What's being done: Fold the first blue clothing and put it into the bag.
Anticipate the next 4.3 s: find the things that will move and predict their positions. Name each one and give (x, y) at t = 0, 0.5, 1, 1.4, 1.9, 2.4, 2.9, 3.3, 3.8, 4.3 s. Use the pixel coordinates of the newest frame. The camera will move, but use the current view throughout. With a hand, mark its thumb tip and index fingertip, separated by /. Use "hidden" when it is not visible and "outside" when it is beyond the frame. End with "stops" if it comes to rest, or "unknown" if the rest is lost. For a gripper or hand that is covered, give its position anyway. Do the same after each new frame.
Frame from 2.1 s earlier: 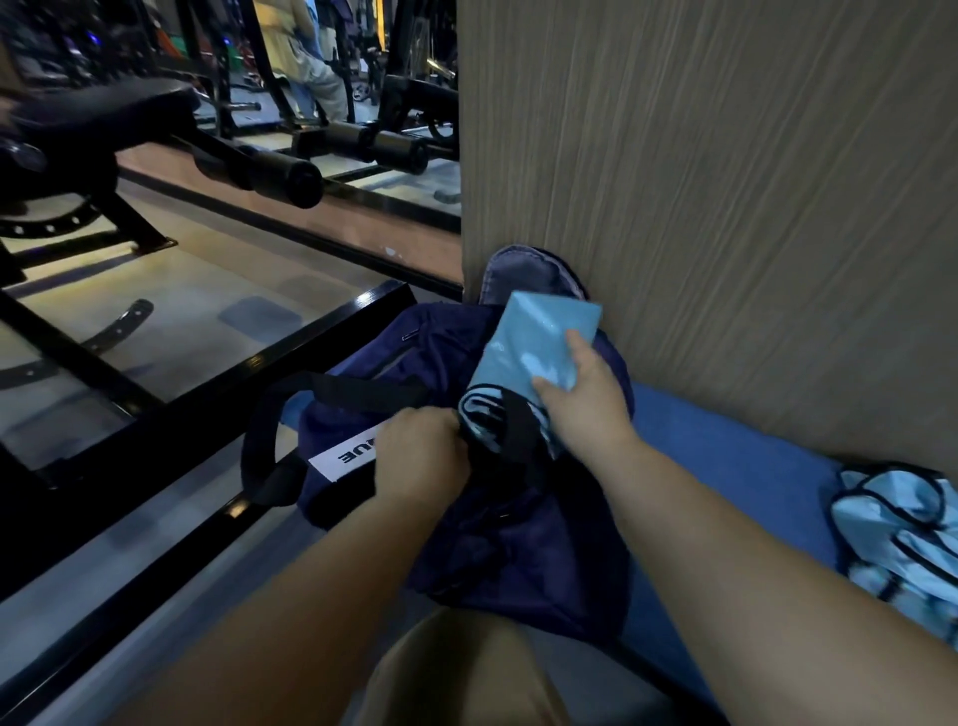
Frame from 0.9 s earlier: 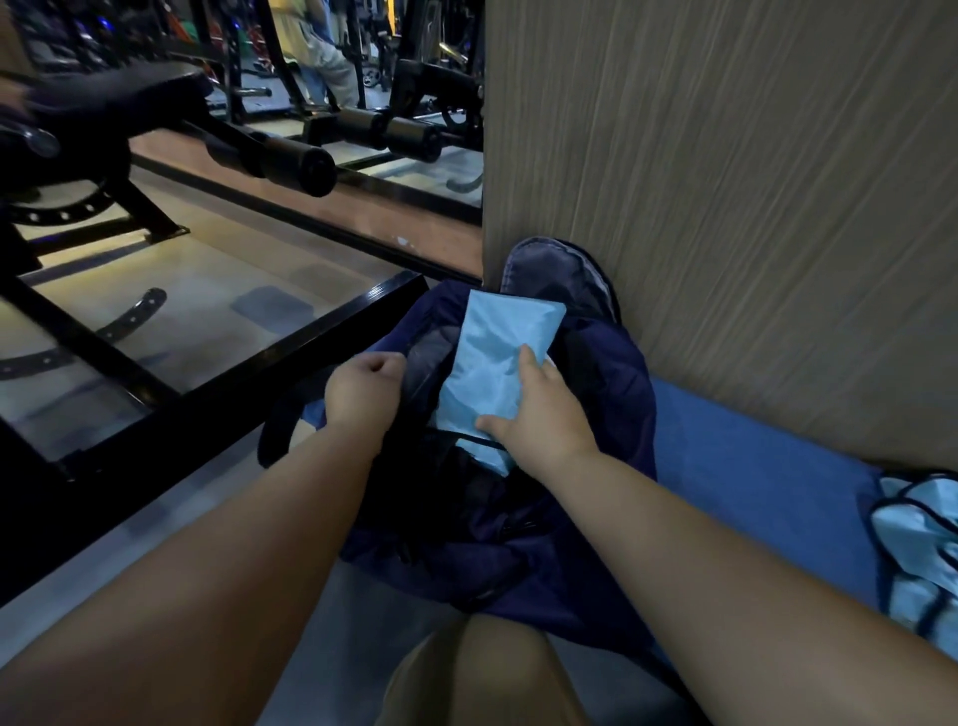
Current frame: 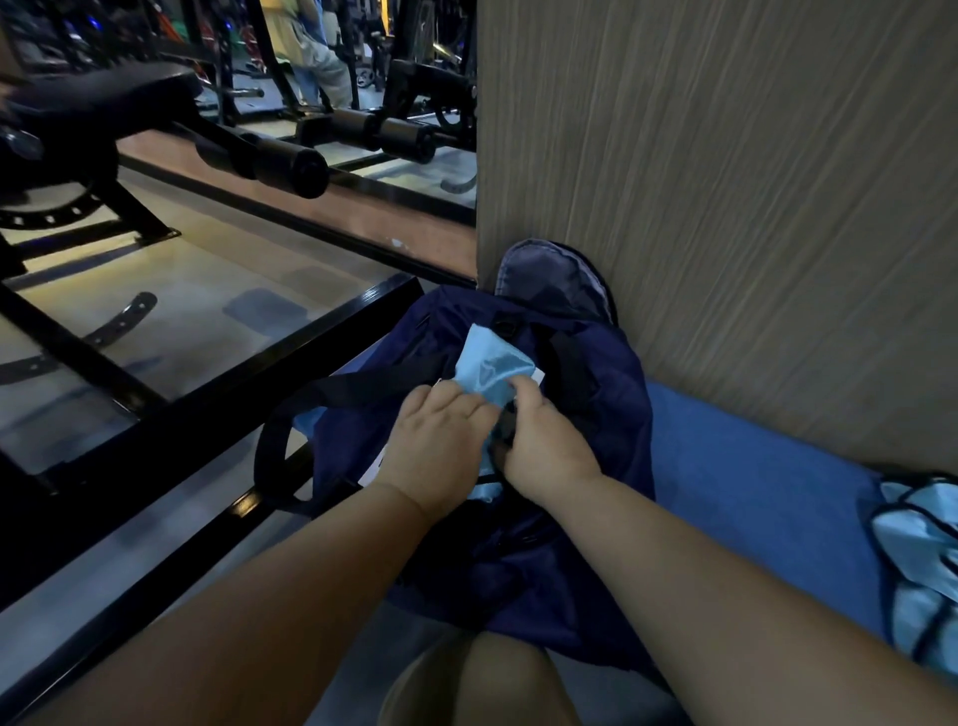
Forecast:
folded light blue vest: (486, 397) (487, 417) (510, 419) (525, 422) (516, 422) (509, 418) (511, 419) (517, 416) (504, 420) (501, 435)
navy duffel bag: (482, 467) (482, 467) (496, 469) (505, 470) (503, 472) stops
left hand: (470, 442)/(486, 423) (502, 436)/(490, 384) (517, 438)/(513, 387) (524, 440)/(525, 394) (528, 450)/(520, 395) (493, 431)/(505, 390) (492, 439)/(507, 385) (523, 433)/(524, 399) (505, 476)/(519, 411) (483, 398)/(490, 381)
right hand: (497, 439)/(506, 375) (529, 437)/(546, 430) (662, 428)/(664, 441) (700, 426)/(697, 441) (534, 466)/(539, 439) (577, 467)/(580, 477) (616, 525)/(625, 543) (537, 457)/(575, 434) (576, 430)/(591, 468) (570, 452)/(587, 448)

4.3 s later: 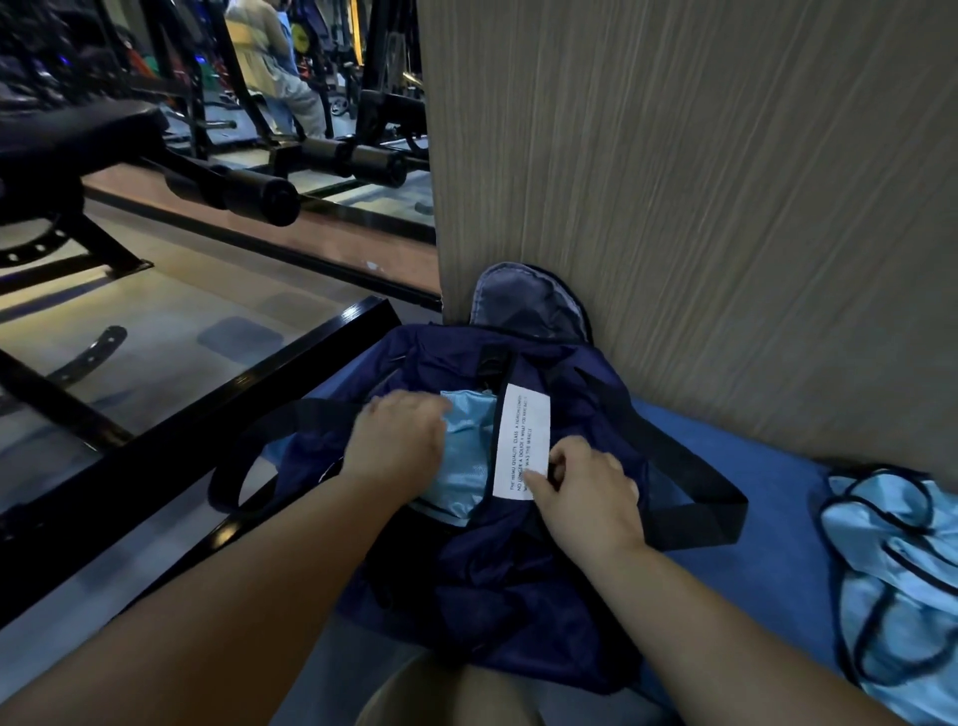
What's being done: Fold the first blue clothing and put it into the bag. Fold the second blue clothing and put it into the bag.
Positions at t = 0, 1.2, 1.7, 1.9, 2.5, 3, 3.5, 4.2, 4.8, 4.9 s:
folded light blue vest: (461, 452) (438, 461) stops
left hand: (442, 416)/(450, 399) (365, 358)/(372, 369) (460, 456)/(458, 411) (582, 467)/(556, 409) outside/(941, 648) outside outside (935, 649)/(937, 663) outside outside
right hand: (527, 464)/(545, 460) (425, 511)/(441, 437) (503, 516)/(538, 442) (607, 514)/(616, 439) outside outside outside outside outside outside

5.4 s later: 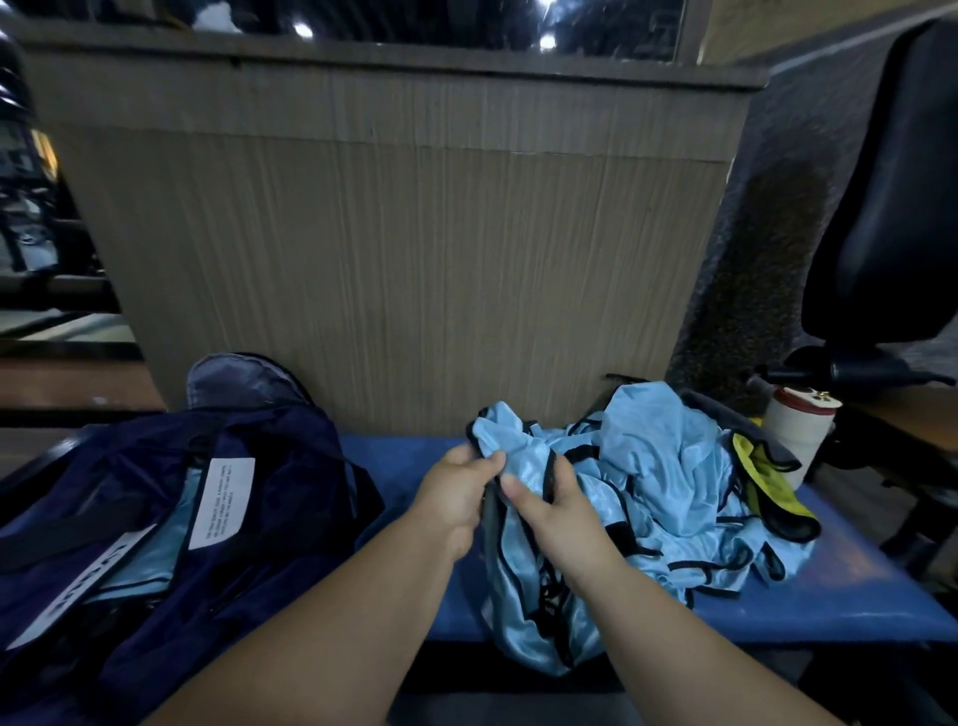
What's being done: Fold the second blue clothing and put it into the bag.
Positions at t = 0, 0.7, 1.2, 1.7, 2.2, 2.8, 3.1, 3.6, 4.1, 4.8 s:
light blue vest with black trim: (536, 546) (545, 536) (550, 531) (551, 534) (547, 536) (549, 523) (550, 500) (543, 507) (541, 482) (518, 411)
left hand: (502, 456)/(512, 453) (509, 396)/(519, 402) (485, 375)/(493, 368) (468, 391)/(493, 389) (470, 415)/(480, 365) (497, 384)/(496, 373) (487, 332)/(496, 324) (440, 321)/(445, 319) (406, 319)/(412, 293) (356, 167)/(368, 168)
right hand: (501, 474)/(515, 456) (534, 425)/(543, 429) (544, 409)/(553, 415) (557, 410)/(563, 415) (555, 413)/(560, 418) (527, 391)/(549, 402) (542, 345)/(555, 360) (633, 310)/(623, 346) (645, 328)/(613, 297) (707, 232)/(678, 218)

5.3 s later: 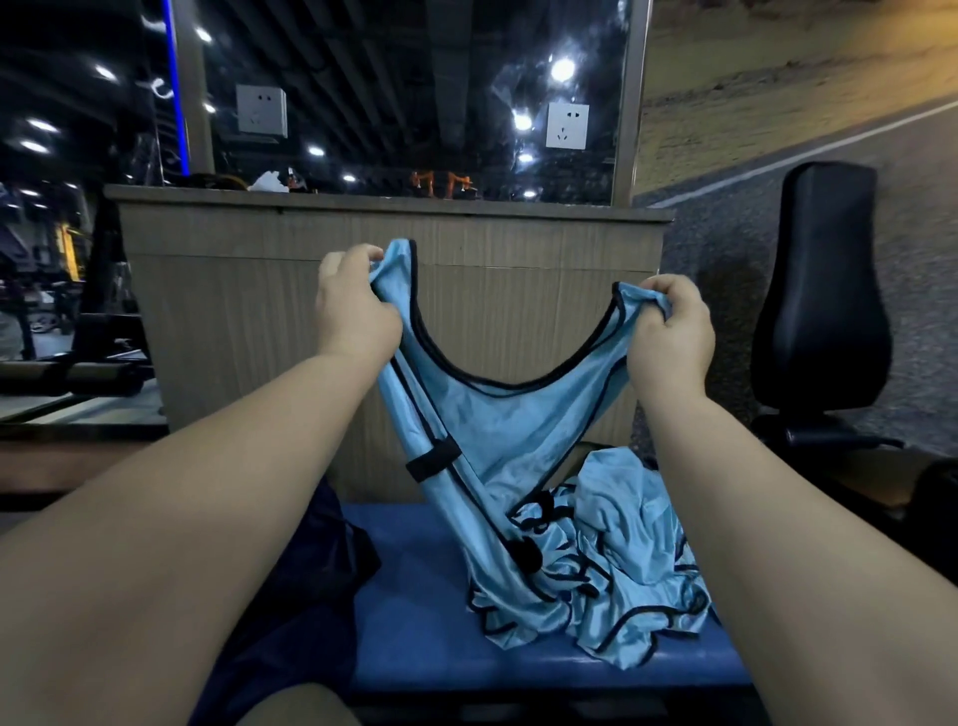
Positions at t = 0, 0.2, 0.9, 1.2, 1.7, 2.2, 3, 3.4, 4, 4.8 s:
light blue vest with black trim: (497, 446) (491, 420) (505, 534) (511, 554) (499, 553) (503, 552) (484, 555) (496, 541) (522, 554) (484, 572)
left hand: (368, 301)/(380, 256) (375, 283)/(367, 208) (417, 254)/(421, 224) (417, 286)/(427, 291) (402, 300)/(406, 300) (479, 311)/(471, 325) (454, 282)/(513, 331) (508, 439)/(504, 425) (461, 490)/(482, 480) (444, 458)/(461, 454)
right hand: (656, 312)/(637, 292) (675, 296)/(665, 273) (673, 272)/(668, 274) (607, 299)/(605, 314) (580, 313)/(572, 316) (497, 362)/(507, 350) (487, 356)/(486, 357) (521, 337)/(528, 331) (554, 352)/(558, 348) (570, 359)/(582, 356)

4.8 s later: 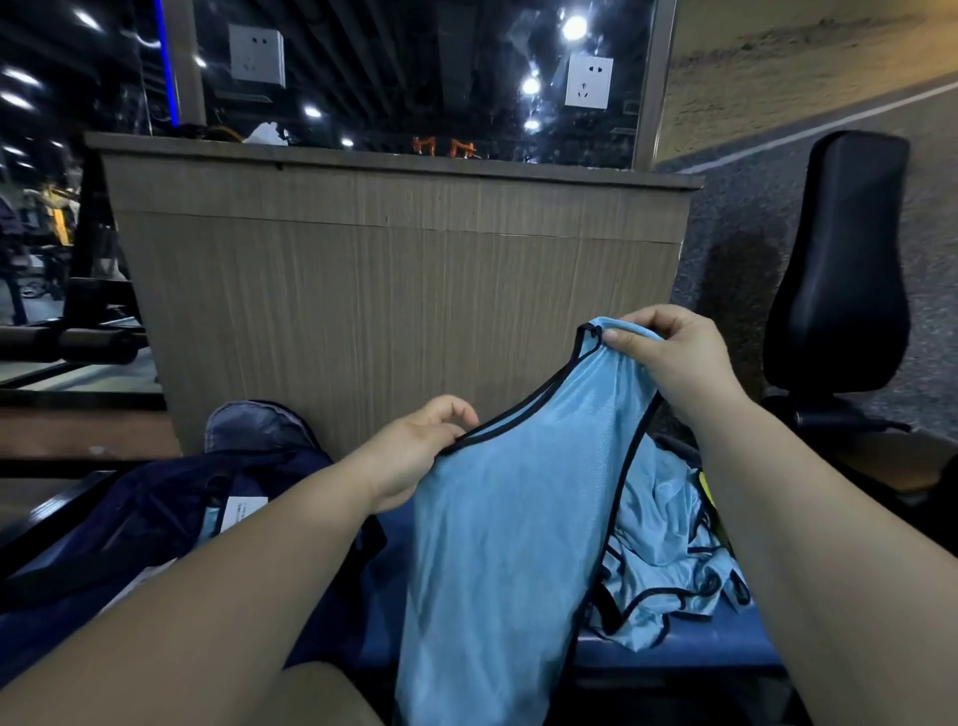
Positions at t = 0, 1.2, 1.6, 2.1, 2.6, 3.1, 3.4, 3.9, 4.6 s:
light blue vest with black trim: (509, 561) (452, 564) (447, 575) (459, 590) (459, 590) (459, 590) (459, 590) (459, 590) (462, 604)
pile of light blue vests: (662, 542) (662, 542) (662, 542) (662, 542) (657, 532) (639, 521) (650, 518) (634, 511) (634, 511)
left hand: (458, 436)/(477, 432) (402, 512)/(409, 507) (422, 509)/(434, 479) (482, 542)/(471, 511) (490, 544)/(474, 510) stops
right hand: (599, 333)/(612, 330) (492, 425)/(485, 424) (462, 466)/(458, 454) (513, 548)/(510, 509) (588, 524)/(572, 509) (509, 504)/(512, 486) (536, 503)/(545, 488) (462, 499)/(458, 482) (473, 488)/(484, 474)

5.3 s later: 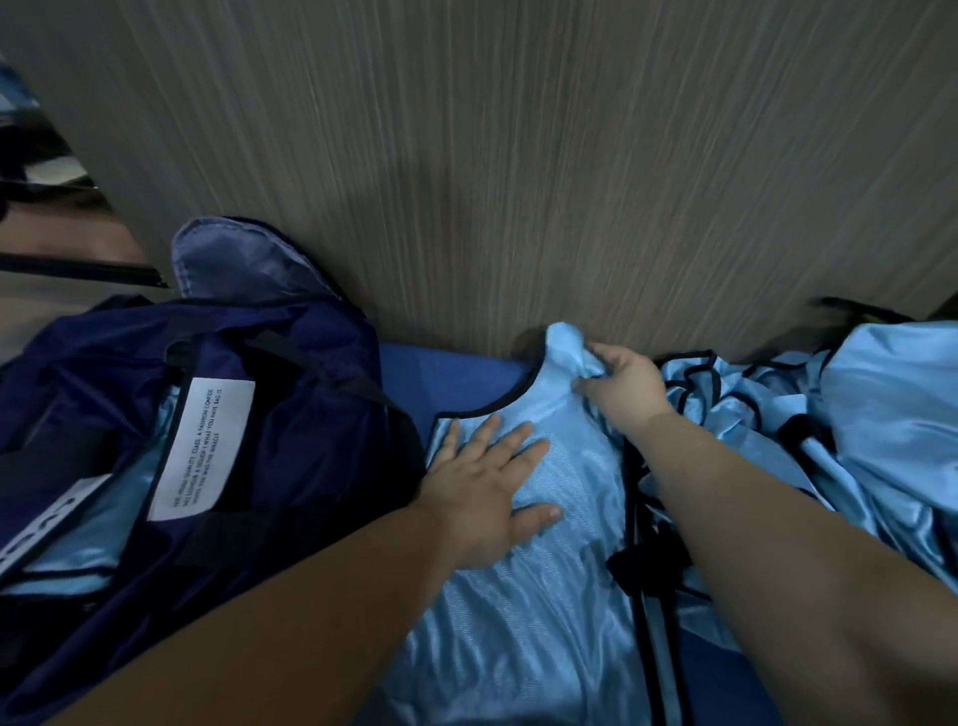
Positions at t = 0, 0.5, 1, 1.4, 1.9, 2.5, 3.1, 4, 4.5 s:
light blue vest with black trim: (531, 557) (535, 539) (527, 587) (529, 609) (524, 594) (537, 584) (534, 587) (550, 593) (545, 591)
left hand: (554, 504)/(544, 431) (535, 439)/(497, 383) (504, 416)/(499, 378) (560, 500)/(551, 439) (608, 548)/(602, 443) (585, 527)/(566, 435) (580, 526)/(557, 437) (586, 515)/(582, 460) (583, 522)/(577, 454)
right hand: (573, 385)/(583, 346) (591, 348)/(598, 298) (601, 526)/(568, 494) (619, 616)/(606, 571) (631, 446)/(639, 441) (619, 384)/(629, 385) (716, 532)/(684, 491) (621, 467)/(612, 422) (614, 445)/(630, 432)

